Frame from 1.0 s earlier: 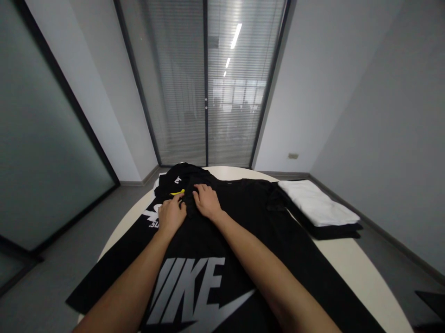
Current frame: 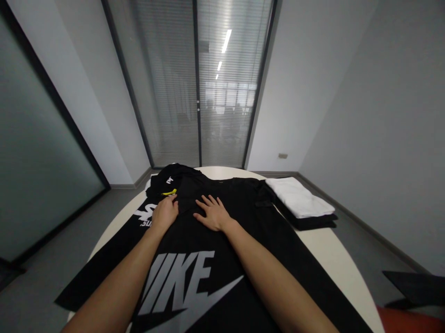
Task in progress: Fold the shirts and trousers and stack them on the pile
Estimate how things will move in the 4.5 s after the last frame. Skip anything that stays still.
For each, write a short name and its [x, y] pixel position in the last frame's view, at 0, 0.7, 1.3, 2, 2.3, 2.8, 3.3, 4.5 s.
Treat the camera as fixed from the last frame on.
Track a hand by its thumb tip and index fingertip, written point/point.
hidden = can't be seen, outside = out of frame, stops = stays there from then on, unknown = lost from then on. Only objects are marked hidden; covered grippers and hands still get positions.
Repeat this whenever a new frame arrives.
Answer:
black Nike T-shirt: [216, 241] [216, 241] [216, 241] [217, 241] [217, 240] [217, 240] [220, 240] [229, 240]
left hand: [177, 201]/[177, 195] [176, 200]/[177, 203] [173, 202]/[175, 198] [186, 202]/[189, 194] [192, 206]/[191, 200] [190, 220]/[188, 216] [199, 236]/[197, 230] [206, 259]/[203, 242]
right hand: [194, 215]/[196, 201] [195, 213]/[197, 201] [194, 214]/[197, 202] [200, 197]/[198, 193] [189, 190]/[194, 188] [195, 195]/[197, 185] [200, 203]/[203, 189] [209, 200]/[214, 192]

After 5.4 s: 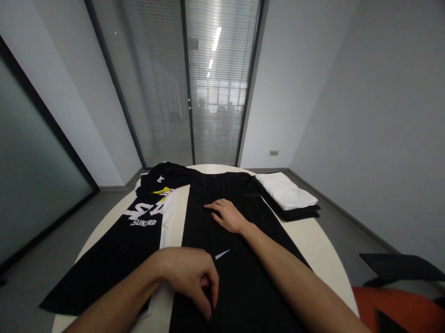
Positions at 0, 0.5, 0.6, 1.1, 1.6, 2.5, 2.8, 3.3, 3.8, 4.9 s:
black Nike T-shirt: [224, 237] [225, 238] [224, 238] [226, 238] [226, 238] [228, 238] [228, 237] [227, 240] [225, 249] [225, 256]
left hand: [204, 320]/[211, 314] outside/[223, 328] outside/[230, 320] outside [235, 308]/[245, 295] [201, 222]/[200, 208] [202, 221]/[200, 209] [205, 221]/[202, 205] [209, 224]/[204, 205] [211, 214]/[206, 202]
right hand: [212, 215]/[205, 207] [213, 215]/[206, 205] [213, 214]/[206, 205] [212, 215]/[204, 210] [212, 212]/[208, 205] outside/[190, 322] outside outside unknown

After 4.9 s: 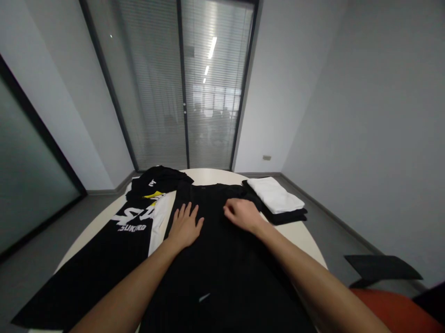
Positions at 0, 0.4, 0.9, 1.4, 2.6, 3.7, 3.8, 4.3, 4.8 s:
right hand: [226, 211]/[229, 214] [246, 190]/[252, 192] [248, 187]/[249, 186] [234, 186]/[241, 179] [220, 216]/[222, 202] [225, 209]/[230, 199] [225, 207]/[231, 198] [222, 203]/[231, 194] unknown

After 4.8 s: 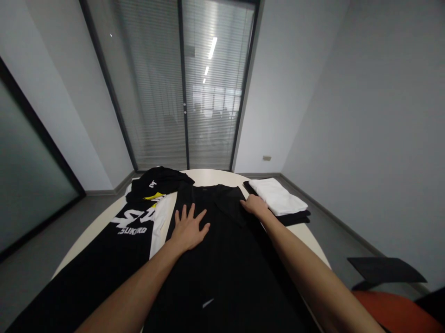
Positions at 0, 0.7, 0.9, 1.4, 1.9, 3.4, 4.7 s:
black Nike T-shirt: [217, 265] [217, 263] [217, 263] [213, 262] [207, 262] [218, 238] [216, 236]

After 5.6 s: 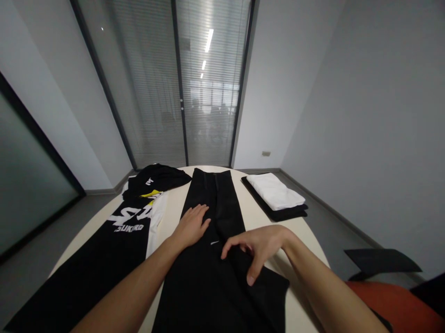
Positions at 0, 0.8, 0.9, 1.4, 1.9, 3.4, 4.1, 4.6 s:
black Nike T-shirt: [212, 232] [212, 215] stops
left hand: [208, 219]/[208, 208] [206, 220]/[206, 212] [206, 223]/[207, 213] [206, 222]/[206, 211] [208, 226]/[209, 213] [202, 305]/[211, 295] [211, 307]/[217, 292] [214, 305]/[222, 289]
right hand: [254, 292]/[224, 260] [233, 233]/[228, 214] [242, 245]/[231, 216] [244, 257]/[219, 229] [223, 254]/[212, 246] [213, 247]/[206, 241] [227, 244]/[219, 243] [218, 246]/[212, 242]

